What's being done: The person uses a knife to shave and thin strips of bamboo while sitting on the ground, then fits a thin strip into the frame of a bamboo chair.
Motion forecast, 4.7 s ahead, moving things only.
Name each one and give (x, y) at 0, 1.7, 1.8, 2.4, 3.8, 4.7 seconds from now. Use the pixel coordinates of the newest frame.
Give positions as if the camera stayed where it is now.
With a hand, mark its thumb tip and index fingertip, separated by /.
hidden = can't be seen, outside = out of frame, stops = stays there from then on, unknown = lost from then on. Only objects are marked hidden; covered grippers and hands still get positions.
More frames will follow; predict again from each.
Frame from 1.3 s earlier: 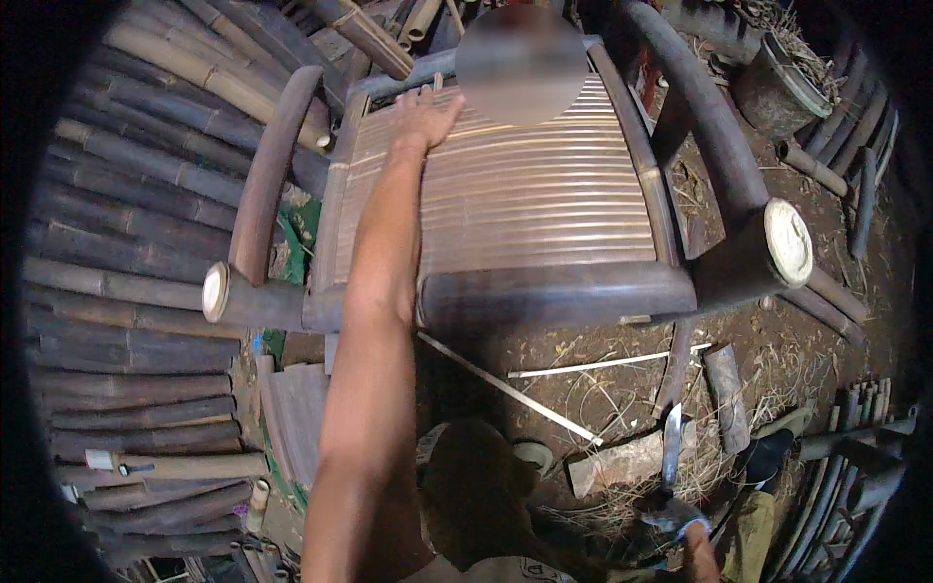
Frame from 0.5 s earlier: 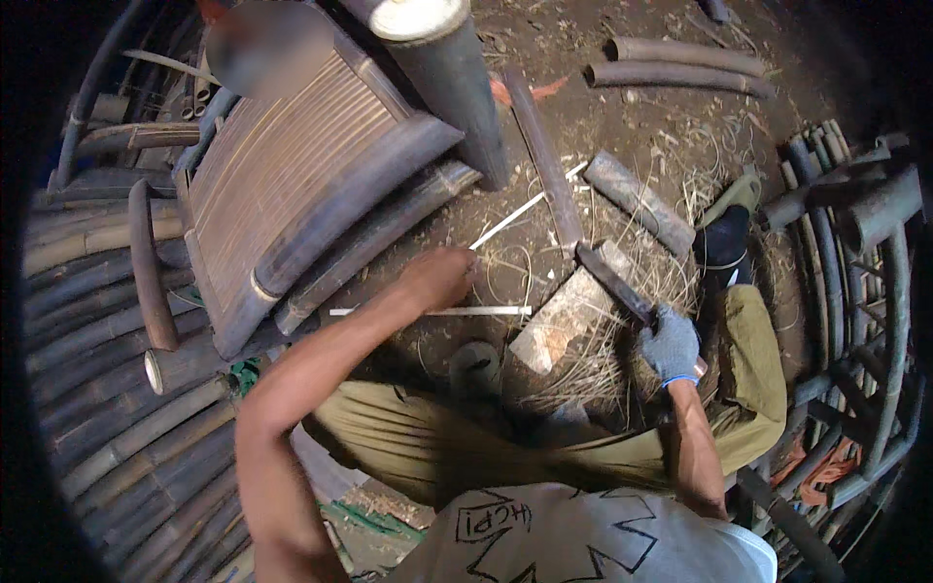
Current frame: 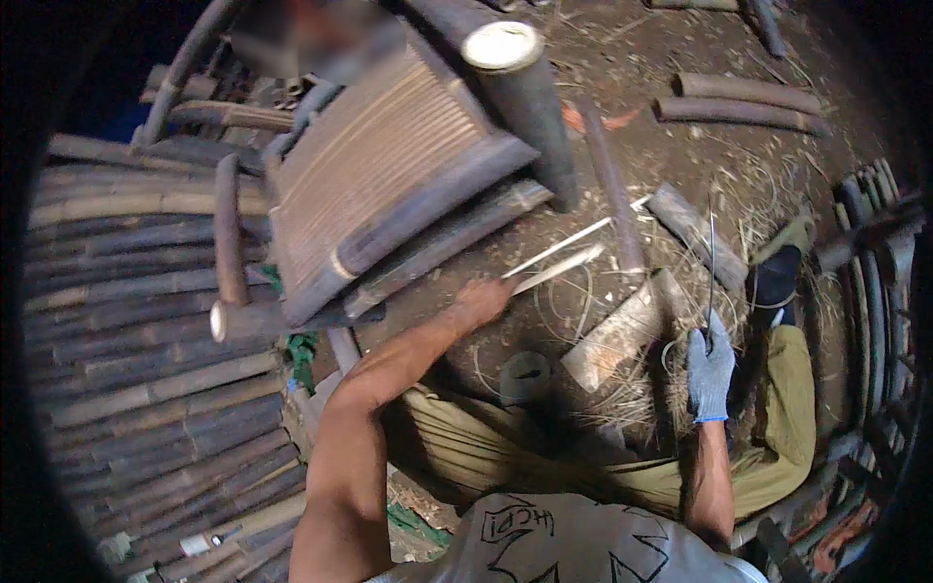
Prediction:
large knife with orange handle: (710, 299) (693, 296) (699, 297) (663, 311) (688, 294) (801, 233)
thin flat bamboo strip: (519, 287) (632, 358) (639, 356) (639, 308) (615, 317) (616, 364)
left hand: (508, 296)/(510, 283) (632, 380)/(629, 380) (638, 384)/(633, 384) (612, 375)/(621, 362) (578, 394)/(595, 368) (529, 468)/(549, 434)
right hand: (697, 332)/(710, 311) (668, 302)/(664, 316) (676, 298)/(672, 309) (674, 361)/(695, 351) (689, 349)/(706, 328) (777, 277)/(777, 283)

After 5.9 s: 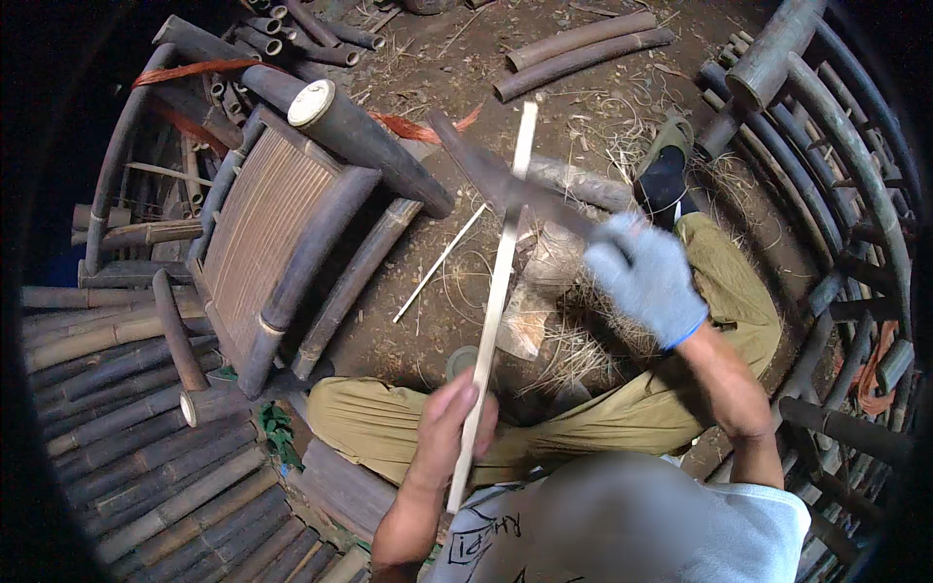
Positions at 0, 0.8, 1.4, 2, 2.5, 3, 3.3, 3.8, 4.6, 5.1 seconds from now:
large knife with orange handle: (561, 213) (601, 181) (668, 146) (597, 197) (512, 303) (558, 226) (620, 193) (516, 311) (677, 139) (529, 283)
thin flat bamboo strip: (496, 303) (533, 322) (526, 313) (534, 328) (493, 270) (509, 316) (510, 352) (512, 262) (505, 347) (524, 293)
left hand: (468, 382)/(495, 373) (490, 426)/(504, 392) (473, 409)/(491, 386) (503, 361)/(526, 338) (488, 337)/(500, 327) (487, 407)/(491, 377) (464, 459)/(471, 433) (498, 333)/(514, 346) (463, 457)/(472, 422) (484, 363)/(512, 335)
right hand: (589, 256)/(603, 242) (603, 226)/(622, 217) (634, 184)/(640, 189) (565, 218)/(564, 237) (525, 329)/(559, 309) (578, 249)/(601, 236) (635, 198)/(652, 202) (535, 340)/(568, 321) (670, 176)/(678, 189) (549, 320)/(584, 297)

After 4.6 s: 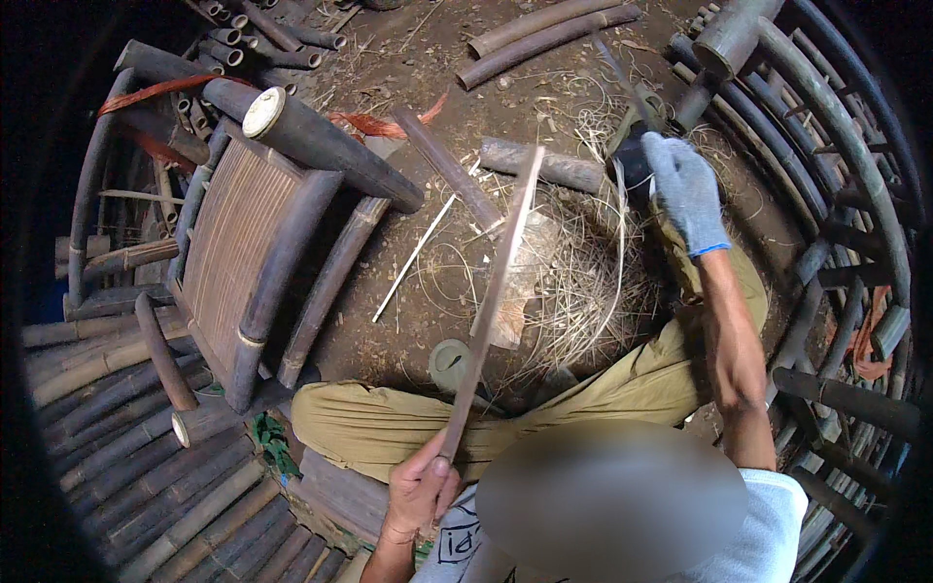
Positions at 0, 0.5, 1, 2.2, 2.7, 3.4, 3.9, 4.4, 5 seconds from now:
large knife with orange handle: (644, 114) (496, 272) (575, 187) (558, 196) (563, 203) (499, 281) (541, 205) (530, 268) (534, 252)
thin flat bamboo strip: (480, 338) (492, 282) (488, 369) (509, 316) (270, 288) (488, 282) (496, 334) (498, 342) (188, 262)
left hand: (446, 453)/(453, 417) (456, 357)/(484, 326) (446, 434)/(476, 405) (477, 410)/(488, 375) (418, 303)/(401, 290) (480, 340)/(495, 337) (483, 400)/(484, 366) (471, 430)/(473, 400) (188, 262)/(193, 258)
right hand: (639, 151)/(649, 164) (521, 308)/(556, 281) (589, 219)/(615, 204) (577, 227)/(601, 212) (542, 240)/(551, 265) (519, 305)/(553, 282) (558, 237)/(582, 221) (567, 244)/(587, 232) (547, 223)/(549, 187)

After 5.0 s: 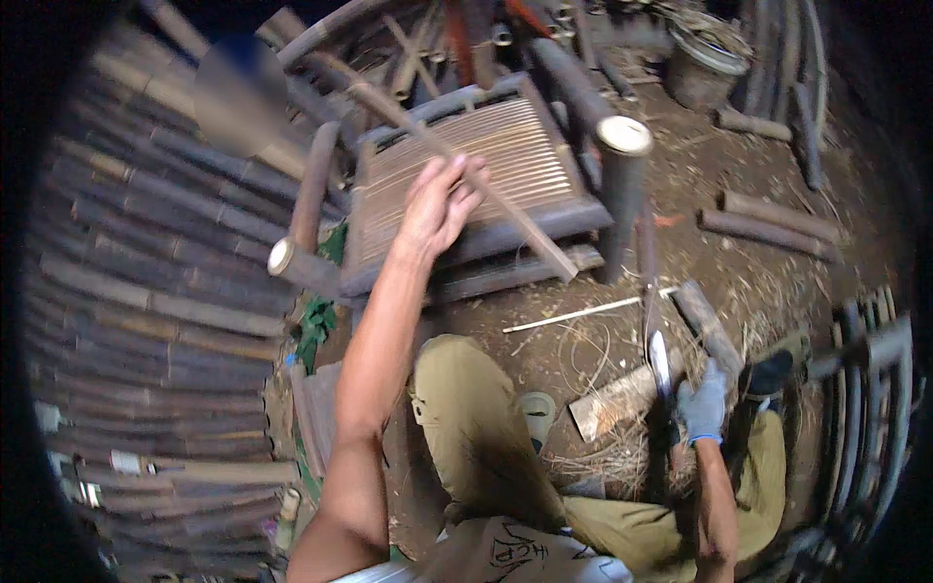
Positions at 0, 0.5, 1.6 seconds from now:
thin flat bamboo strip: (455, 160) (473, 130) (460, 117)
left hand: (455, 160)/(461, 162) (466, 118)/(464, 121) (537, 110)/(531, 106)
right hand: (689, 378)/(710, 355) (631, 120)/(633, 93) (604, 149)/(610, 123)

